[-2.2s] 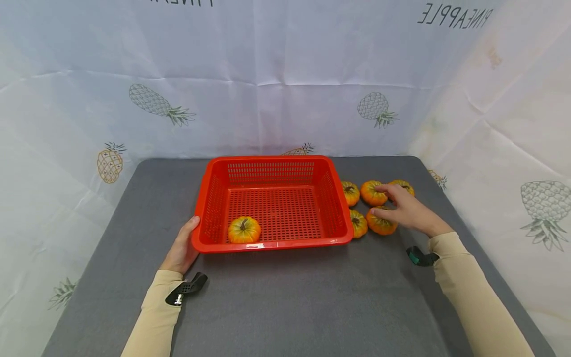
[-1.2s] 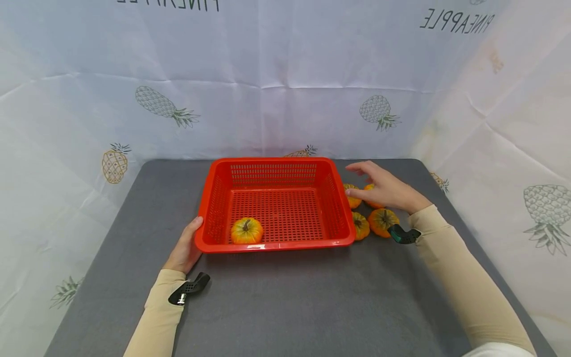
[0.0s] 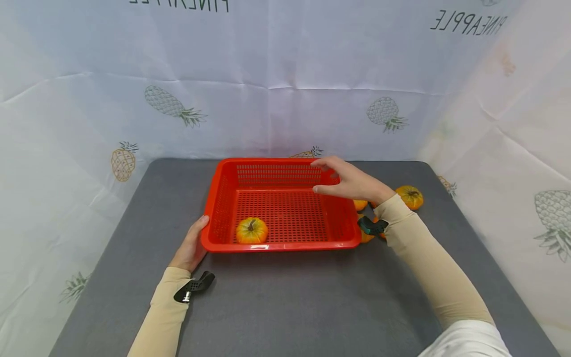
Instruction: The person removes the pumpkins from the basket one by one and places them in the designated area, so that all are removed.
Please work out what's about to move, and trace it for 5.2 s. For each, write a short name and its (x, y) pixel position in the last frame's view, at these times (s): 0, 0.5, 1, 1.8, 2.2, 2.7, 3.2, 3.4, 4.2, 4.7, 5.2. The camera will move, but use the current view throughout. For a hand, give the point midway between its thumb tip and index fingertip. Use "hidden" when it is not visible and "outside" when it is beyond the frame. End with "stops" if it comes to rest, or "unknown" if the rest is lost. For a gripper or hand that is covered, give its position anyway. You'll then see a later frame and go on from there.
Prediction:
right hand: (314, 178) (298, 178) (280, 179) (254, 192) (246, 197) (239, 210) (239, 220) (239, 222) (244, 232) (240, 236) (240, 239)

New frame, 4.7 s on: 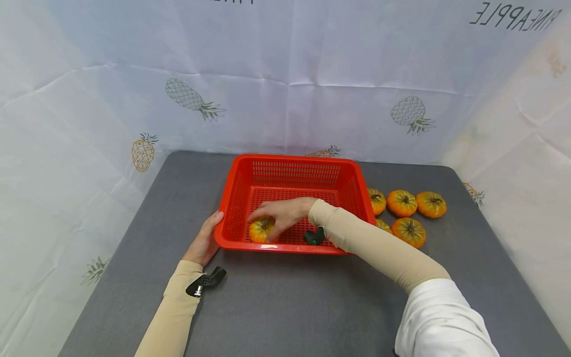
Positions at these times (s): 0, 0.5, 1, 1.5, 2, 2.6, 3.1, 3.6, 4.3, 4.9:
small orange pumpkin: (262, 231) (260, 231) (262, 231) (268, 229) (271, 229) (288, 224) (303, 219) (316, 216) (331, 204) (340, 197)
right hand: (254, 235) (254, 237) (255, 238) (261, 236) (264, 236) (281, 230) (295, 226) (310, 221) (325, 209) (333, 203)

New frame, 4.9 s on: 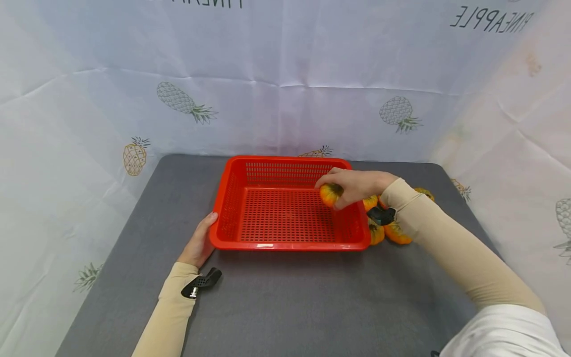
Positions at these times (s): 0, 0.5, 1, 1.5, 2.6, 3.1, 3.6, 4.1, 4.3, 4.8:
small orange pumpkin: (332, 194) (341, 191) (350, 189) (359, 190) (385, 194) (403, 196) (426, 191) (439, 195) (441, 201) (438, 216)
right hand: (325, 201) (334, 195) (343, 196) (353, 194) (379, 199) (395, 199) (420, 188) (438, 189) (441, 194) (441, 208)

